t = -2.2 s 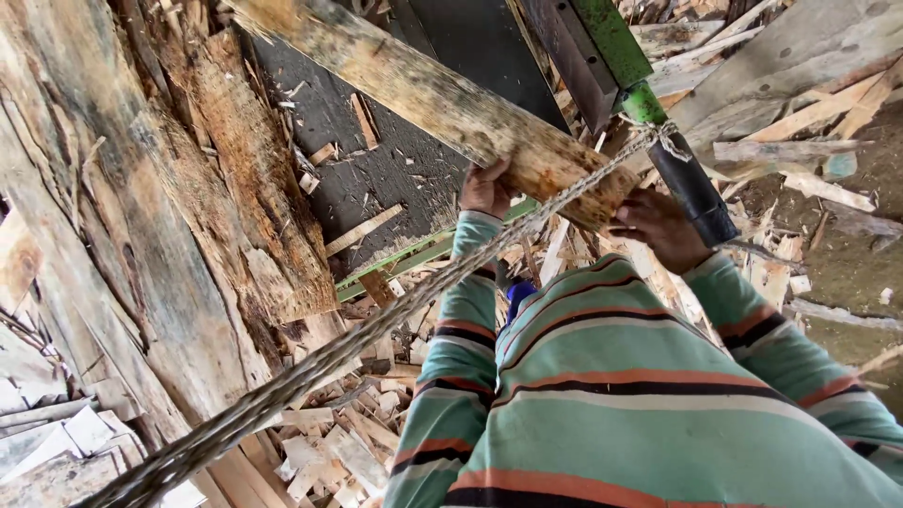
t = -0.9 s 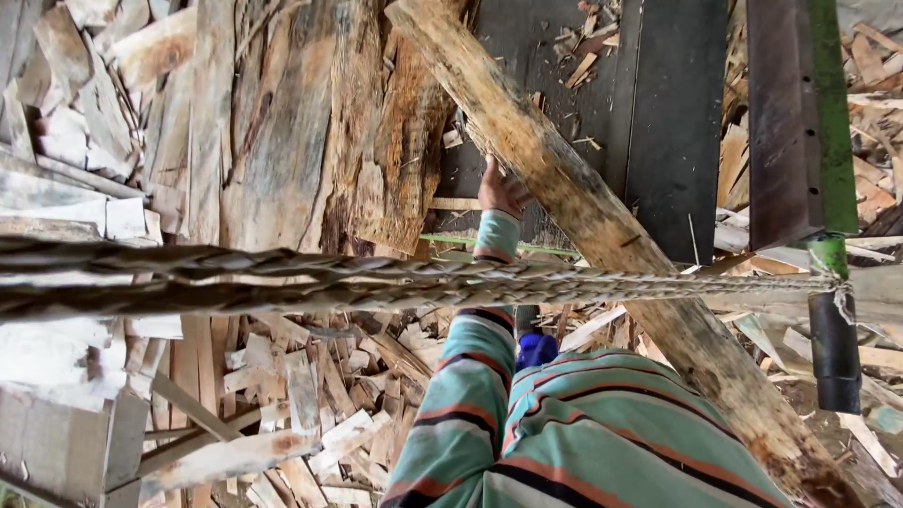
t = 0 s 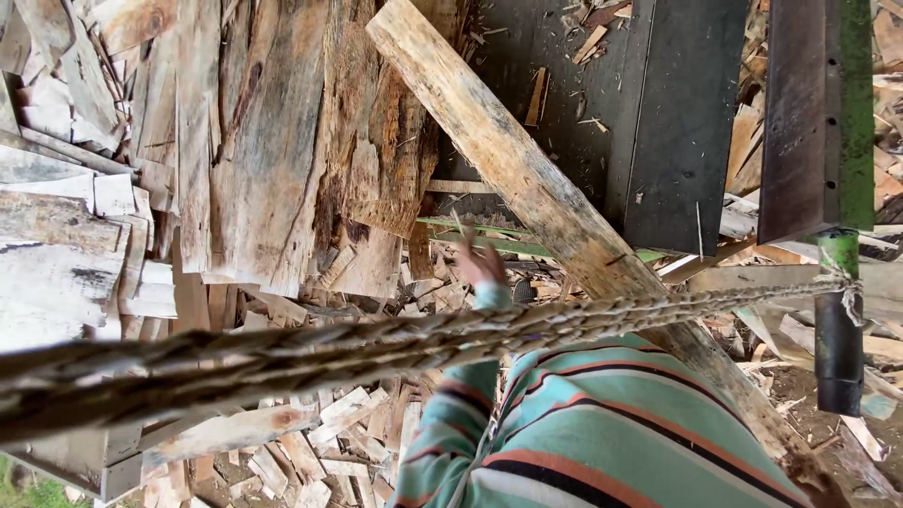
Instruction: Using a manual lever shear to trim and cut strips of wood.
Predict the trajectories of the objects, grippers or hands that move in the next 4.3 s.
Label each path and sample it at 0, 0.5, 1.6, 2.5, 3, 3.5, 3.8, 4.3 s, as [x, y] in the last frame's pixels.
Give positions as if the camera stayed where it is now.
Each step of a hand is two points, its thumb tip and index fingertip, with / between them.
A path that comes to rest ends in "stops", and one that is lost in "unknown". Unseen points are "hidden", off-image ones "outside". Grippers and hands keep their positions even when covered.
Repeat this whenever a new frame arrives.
long pale wood strip with grey stains: [578, 233] [581, 242] [28, 253] stops
rough orange-brown wood strip: [391, 134] [391, 134] [391, 134] [382, 106] [480, 171] [474, 168] [495, 189] [548, 221]
left hand: [484, 238]/[470, 225] [579, 259]/[579, 252] [343, 277]/[344, 277] [382, 196]/[395, 201] [519, 309]/[530, 309] [495, 293]/[499, 274] [484, 324]/[490, 303] [497, 326]/[502, 306]
right hand: [814, 461]/[822, 448] [770, 450]/[779, 435] [501, 308]/[503, 284] [556, 309]/[555, 296] [544, 242]/[568, 213] [498, 239]/[533, 195] [506, 241]/[550, 209] [563, 250]/[590, 232]

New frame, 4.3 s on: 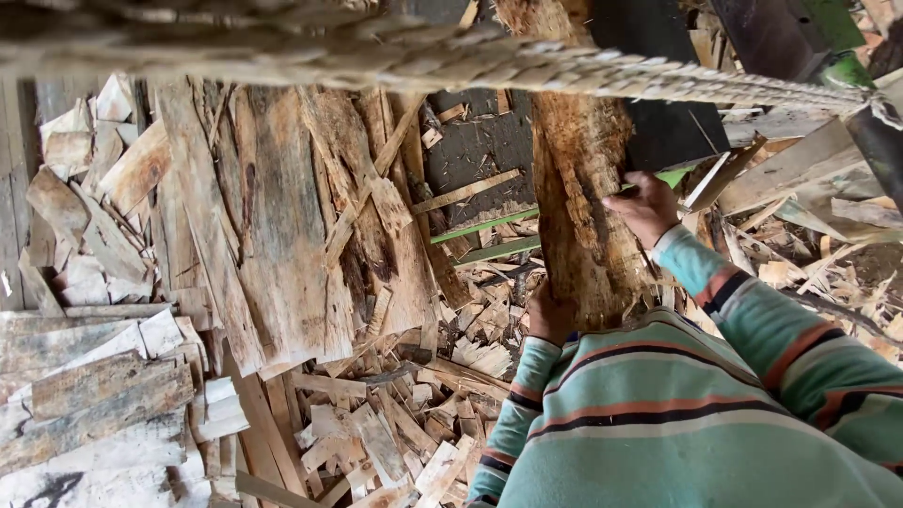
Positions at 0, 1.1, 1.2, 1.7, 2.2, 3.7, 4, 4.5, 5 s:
rough orange-brown wood strip: [586, 169] [654, 88] [659, 80] [674, 36] [675, 44] [655, 31] [654, 15] [640, 9] [677, 31]
green shear lever with blade and black handle: [825, 56] [825, 56] [815, 52] [843, 48] [852, 35] [769, 97] [831, 40] [800, 65] [840, 41]
left hand: [572, 299]/[567, 278] [631, 243]/[622, 224] [640, 225]/[634, 210] [630, 197]/[630, 196] [639, 212]/[614, 204] [614, 156]/[602, 154] [625, 153]/[582, 142] [643, 131]/[623, 106] [609, 136]/[606, 124]
right hand: [604, 199]/[621, 173] [864, 178]/[848, 171] outside/[857, 148] [871, 166]/[856, 142] [878, 167]/[868, 132] [780, 211]/[805, 189] [850, 150]/[864, 139] [878, 197]/[876, 183] [882, 166]/[883, 135]

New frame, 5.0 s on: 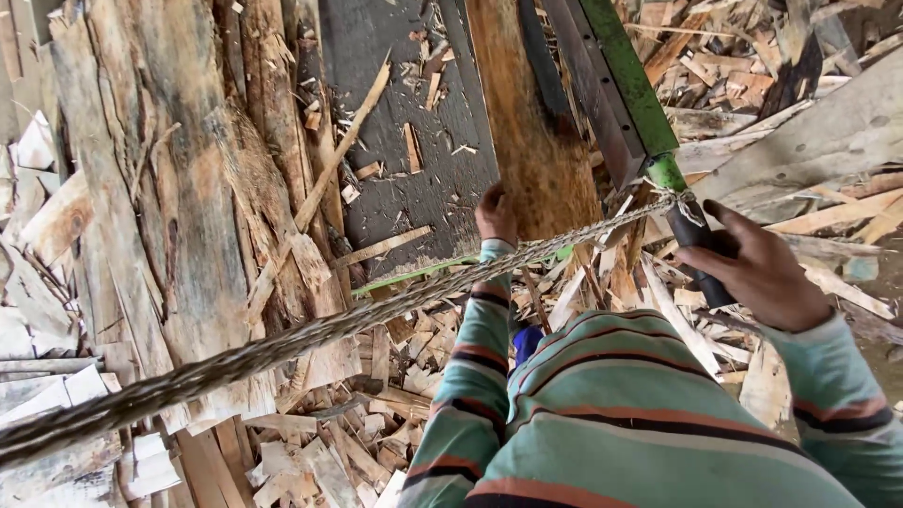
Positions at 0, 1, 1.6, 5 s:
rough orange-brown wood strip: [525, 120] [554, 109] [542, 112] hidden
short ragged wood piece: [265, 198] [265, 198] [265, 198] [421, 36]
green shear lever with blade and black handle: [649, 141] [646, 150] [626, 173] [684, 120]
left hand: [502, 193]/[500, 181] [553, 180]/[528, 140] [550, 189]/[518, 153] [430, 66]/[414, 48]
right hand: [691, 252]/[696, 220] [668, 262]/[690, 216] [644, 275]/[668, 246] [715, 212]/[730, 200]

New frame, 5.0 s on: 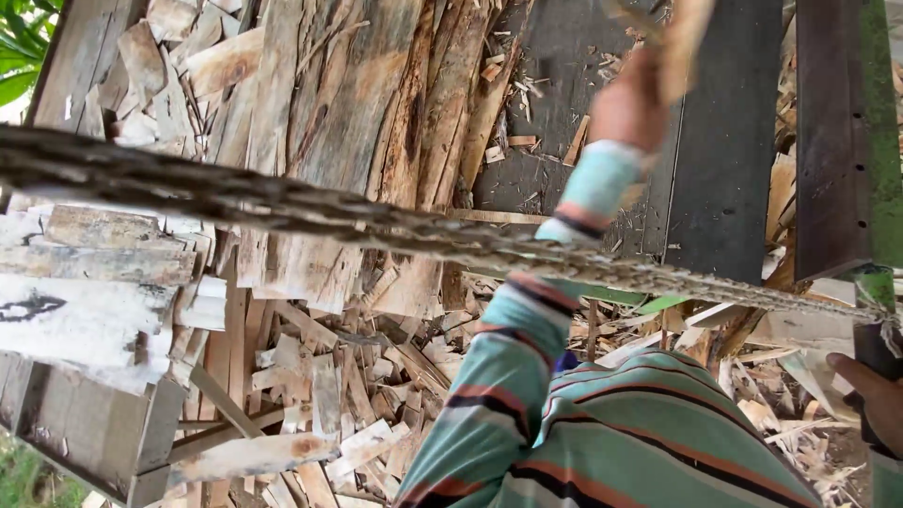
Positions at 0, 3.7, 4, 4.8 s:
short ragged wood piece: [683, 45] [133, 165] stops
wide grey and tan veneer sheet: [346, 141] [314, 170] [316, 170] [373, 159]
long narrow greyish veneer strip: [271, 127] [224, 185] [206, 180] [244, 161]
left hand: [663, 78]/[655, 54] [307, 273]/[313, 275] [308, 282]/[313, 284] [285, 270]/[294, 261]
right hand: [852, 355]/[875, 350] [487, 288]/[492, 279] [345, 246]/[353, 245] [409, 239]/[415, 237]

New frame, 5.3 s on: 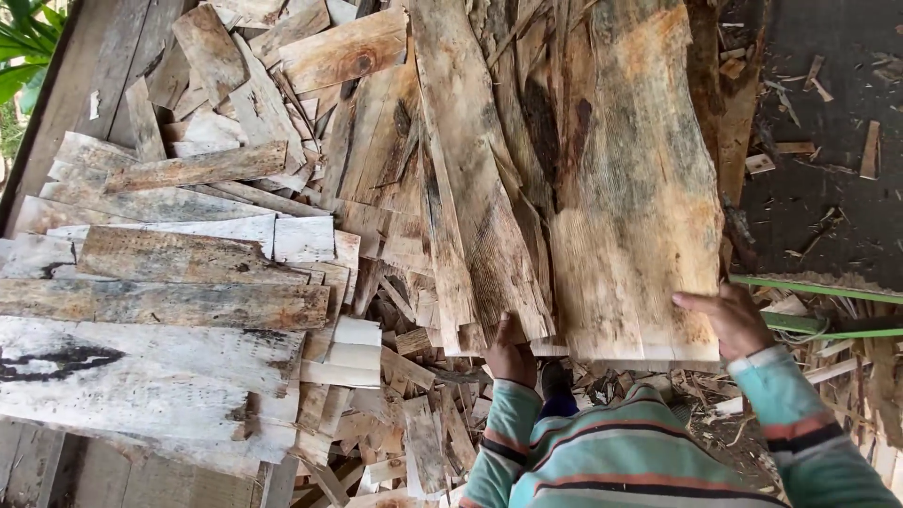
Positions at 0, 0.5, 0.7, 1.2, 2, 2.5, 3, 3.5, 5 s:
wide grey and tan veneer sheet: [638, 176] [754, 216] [815, 218] [824, 190] [694, 203] [673, 219] [729, 208] [816, 220] outside
long narrow greyish veneer strip: [473, 162] [462, 133] stops
left hand: [501, 318]/[510, 313] [573, 340]/[576, 332] [660, 352]/[649, 334] [728, 306]/[706, 290] [574, 289]/[581, 280] [547, 316]/[542, 298] [633, 301]/[631, 290] [753, 384]/[746, 362] outside
right hand: [683, 301]/[685, 295] [837, 362]/[866, 393] outside [859, 342]/[874, 342] [700, 357]/[706, 347] [747, 298]/[760, 297] [766, 353]/[747, 327] [873, 388]/[892, 381] outside

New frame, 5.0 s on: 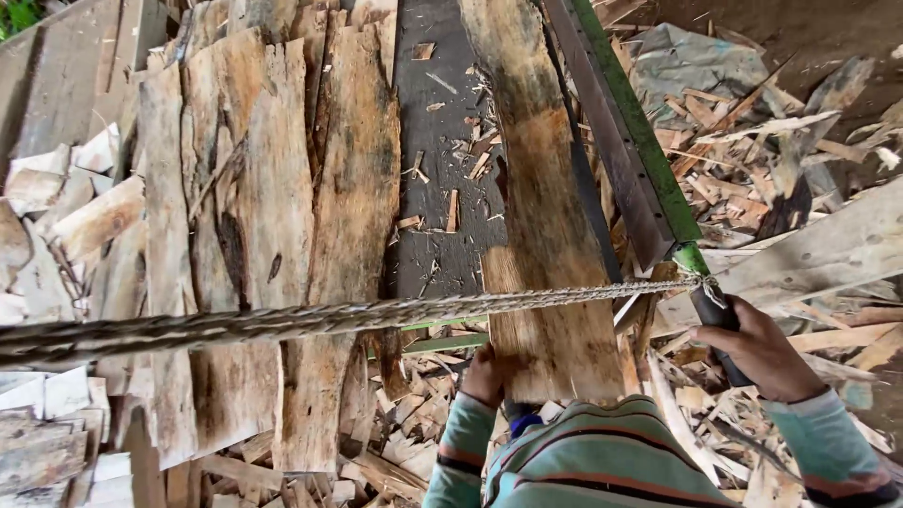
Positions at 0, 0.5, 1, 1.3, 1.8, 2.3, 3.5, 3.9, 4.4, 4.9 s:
wide grey and tan veneer sheet: [543, 198] [542, 192] [544, 196] [548, 188] [547, 195] [523, 202] [526, 215] [550, 228] [569, 233] [558, 244]
green shear lever with blade and black handle: [672, 226] [662, 202] [647, 204] [632, 229] [628, 244] [661, 217] [679, 232] [678, 231] [673, 226] [673, 215]
left hand: [522, 364]/[525, 353] [514, 352]/[521, 340] [521, 325]/[520, 312] [522, 320]/[531, 311] [527, 293]/[523, 283] [494, 316]/[491, 306] [501, 315]/[494, 294] [530, 337]/[527, 323] [570, 354]/[560, 326] [555, 358]/[543, 331]
right hand: [693, 330]/[703, 320] [692, 311]/[698, 304] [682, 308]/[688, 295] [661, 323]/[673, 308] [655, 333]/[665, 320] [687, 327]/[700, 321] [694, 337]/[712, 300] [695, 329]/[710, 305] [693, 324]/[705, 324] [709, 315]/[710, 311]

